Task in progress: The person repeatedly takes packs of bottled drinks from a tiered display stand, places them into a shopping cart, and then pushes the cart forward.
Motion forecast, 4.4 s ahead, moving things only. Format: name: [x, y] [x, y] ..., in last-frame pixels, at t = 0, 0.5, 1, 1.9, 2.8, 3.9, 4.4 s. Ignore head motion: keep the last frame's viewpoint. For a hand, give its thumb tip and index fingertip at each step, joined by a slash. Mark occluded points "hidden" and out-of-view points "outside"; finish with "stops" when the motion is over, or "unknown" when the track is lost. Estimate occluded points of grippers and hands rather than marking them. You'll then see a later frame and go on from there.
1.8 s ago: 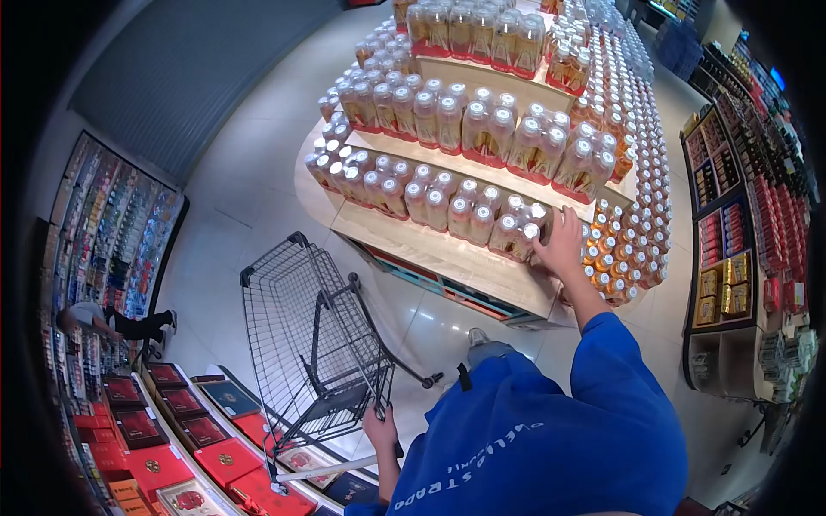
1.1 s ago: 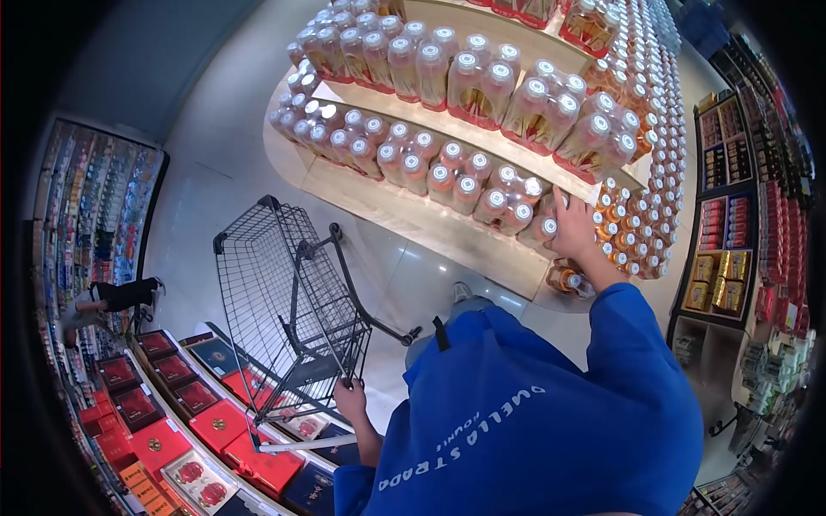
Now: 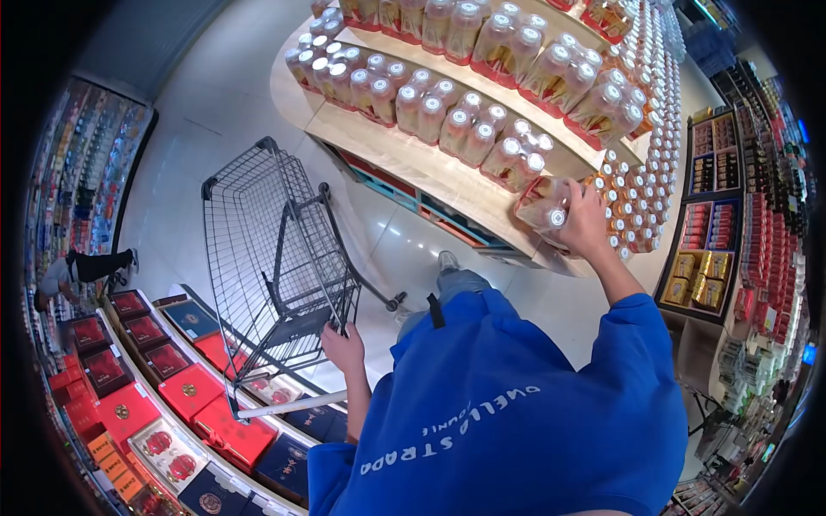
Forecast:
wire shopping cart: [277, 264] [275, 274] [275, 274] [275, 274] [275, 274] [290, 286] [282, 285]
red-bottomed four-pack of bottled drinks: [547, 209] [489, 298] [396, 321] [335, 371] [275, 345] [323, 287] [315, 293]
left hand: [348, 324]/[328, 324] [418, 260]/[465, 267] [358, 322]/[394, 303] [299, 394]/[308, 367] [261, 396]/[252, 390] [292, 401]/[289, 409] [277, 400]/[271, 408]
right hand: [556, 226]/[569, 180] [520, 345]/[516, 284] [436, 360]/[448, 256] [350, 459]/[307, 381] [273, 372]/[234, 320] [311, 299]/[294, 274] [315, 314]/[319, 301]

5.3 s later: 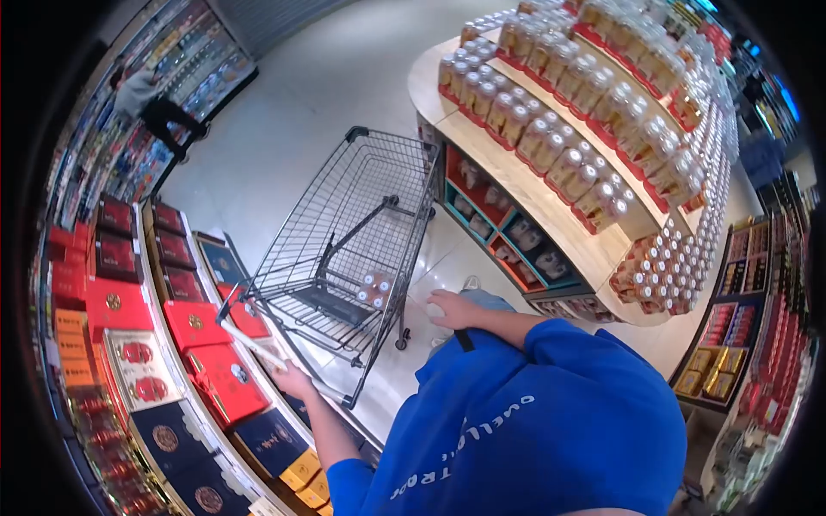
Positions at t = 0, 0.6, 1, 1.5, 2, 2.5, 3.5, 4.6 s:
wire shopping cart: [348, 252] [383, 246] stops
red-bottomed four-pack of bottled drinks: [601, 204] [599, 203] [603, 200] [605, 206] [600, 223] [572, 212] [634, 277] [565, 241]
left hand: [285, 360]/[275, 366] [271, 306]/[257, 299] [490, 100]/[491, 95] [574, 228]/[576, 233] [577, 189]/[593, 208] [557, 175]/[583, 189] [626, 223]/[642, 254] [544, 203]/[568, 215]
right hand: [432, 321]/[428, 300] [608, 205]/[626, 180] [610, 202]/[626, 178] [612, 208]/[630, 183] [638, 216]/[648, 172] [608, 229]/[650, 185] [669, 310]/[668, 277] [598, 244]/[627, 214]

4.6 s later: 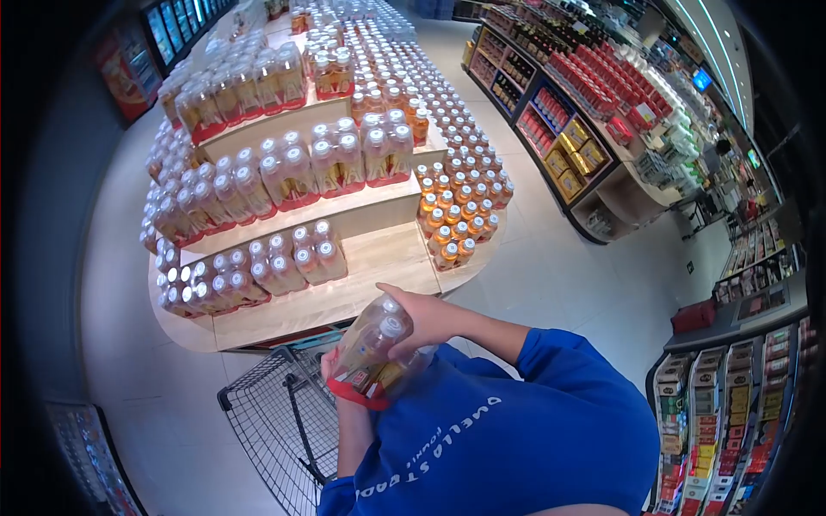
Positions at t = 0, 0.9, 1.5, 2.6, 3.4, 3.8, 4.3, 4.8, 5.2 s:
wire shopping cart: [284, 419] [284, 419] outside outside outside [250, 500] [279, 436] [273, 383] [255, 360]
red-bottomed four-pack of bottled drinks: [377, 351] [311, 481] [334, 494] [346, 481] [330, 480] [330, 480] hidden hidden hidden
left hand: [332, 351]/[354, 330] [341, 484]/[338, 477] outside outside outside outside [320, 397]/[312, 400] [330, 399]/[299, 397] [327, 400]/[296, 395]
right hand: [395, 355]/[383, 284] [327, 469]/[280, 473] [335, 488]/[326, 506] [346, 476]/[340, 491] [356, 476]/[337, 478] [342, 397]/[326, 382] [405, 356]/[405, 340] [356, 294]/[354, 257] [316, 254]/[305, 221]

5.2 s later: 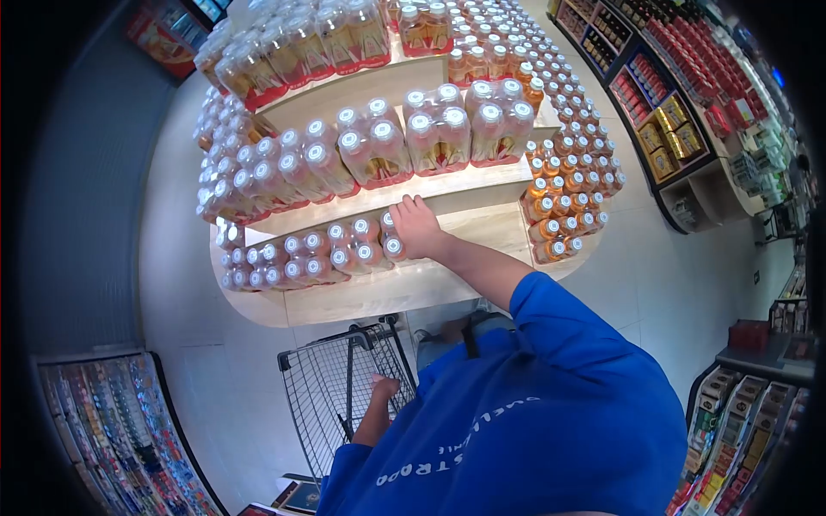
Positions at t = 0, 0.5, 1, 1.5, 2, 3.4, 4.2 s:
wire shopping cart: [342, 387] [328, 388] [307, 399] stops
red-bottomed four-pack of bottled drinks: [404, 232] [421, 241] [441, 269] [449, 295] [494, 287] [476, 334] [475, 378]
left hand: [400, 381]/[368, 372] [391, 375]/[367, 373] [384, 376]/[370, 373] [401, 283]/[433, 266] [418, 265]/[457, 258] [419, 310]/[459, 308] [436, 391]/[434, 377]
right hand: [407, 244]/[395, 205] [416, 259]/[422, 213] [437, 291]/[441, 246] [456, 352]/[486, 264] [527, 318]/[553, 255] [507, 404]/[522, 296] [498, 396]/[453, 349]

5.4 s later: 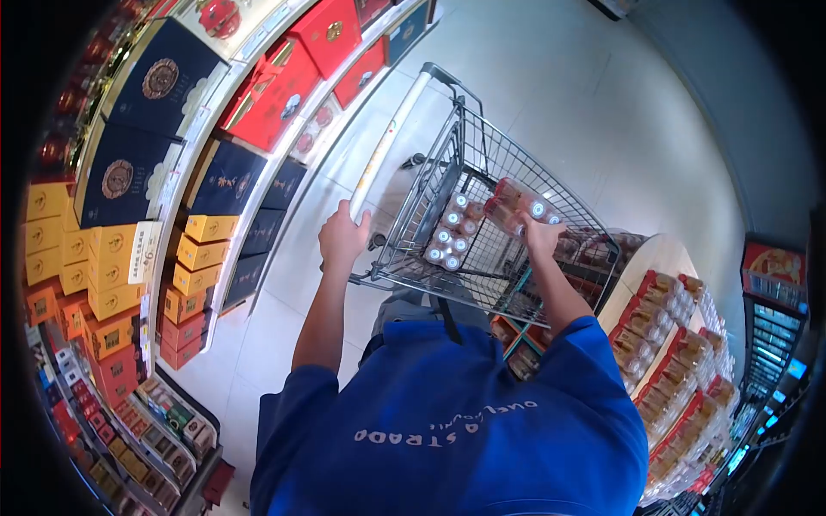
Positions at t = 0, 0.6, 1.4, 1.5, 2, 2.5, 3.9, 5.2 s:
wire shopping cart: [484, 213] [494, 154] [537, 189] [556, 213] [583, 300] [633, 395] stops
red-bottomed four-pack of bottled drinks: [520, 209] [488, 183] [480, 182] stops
red-bottomed four-pack of bottled drinks: [608, 382] [608, 382] [608, 382] [608, 382] [608, 382] [608, 380] [557, 429] [567, 421]
left hand: [368, 215]/[349, 214] [371, 217]/[351, 212] [368, 212]/[353, 210] [365, 209]/[349, 209] [372, 197]/[352, 186] [540, 301]/[545, 286] [602, 422]/[585, 429] [610, 406]/[596, 415]
right hand: [520, 215]/[563, 224] [482, 176]/[519, 185] [483, 217]/[497, 214] [487, 242]/[497, 235] [574, 372]/[587, 376] [616, 389]/[632, 400] [575, 471]/[571, 464] [574, 481]/[581, 479]

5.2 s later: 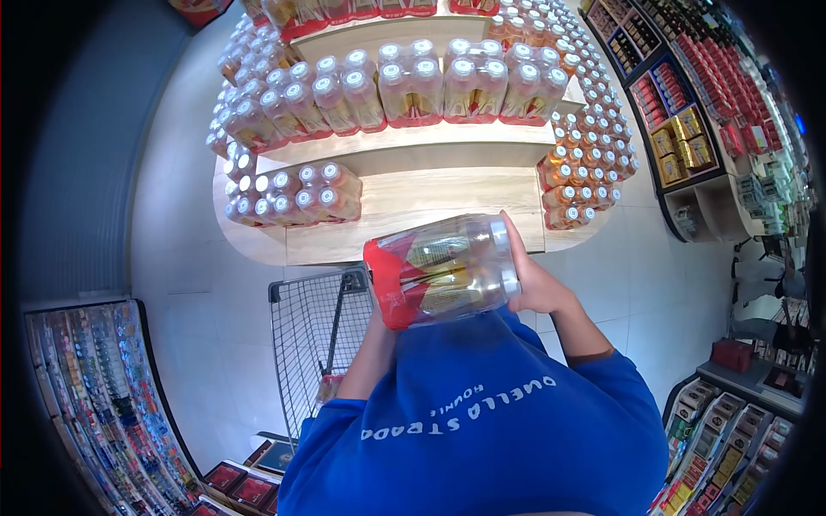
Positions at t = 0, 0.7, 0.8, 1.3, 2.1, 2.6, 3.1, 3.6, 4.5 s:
wire shopping cart: [320, 342] [320, 342] [320, 342] [320, 342] [320, 342] [320, 342] [345, 456] [345, 448] [299, 426]
red-bottomed four-pack of bottled drinks: [441, 270] [474, 269] [474, 275] [465, 270] [403, 351] [355, 439] [378, 398] [380, 391] [356, 388]
left hand: [377, 256]/[405, 243] [398, 236]/[442, 235] [400, 240]/[441, 239] [391, 251]/[429, 244] [370, 366]/[373, 343] [382, 488]/[378, 491] [395, 507]/[406, 508] [393, 508]/[402, 510] [375, 506]/[388, 508]
right hand: [496, 307]/[505, 213] [508, 320]/[536, 218] [507, 324]/[536, 224] [500, 314]/[519, 208] [439, 361]/[388, 306] [368, 431]/[329, 442] [380, 398]/[364, 403] [388, 390]/[367, 393] [393, 344]/[369, 332]

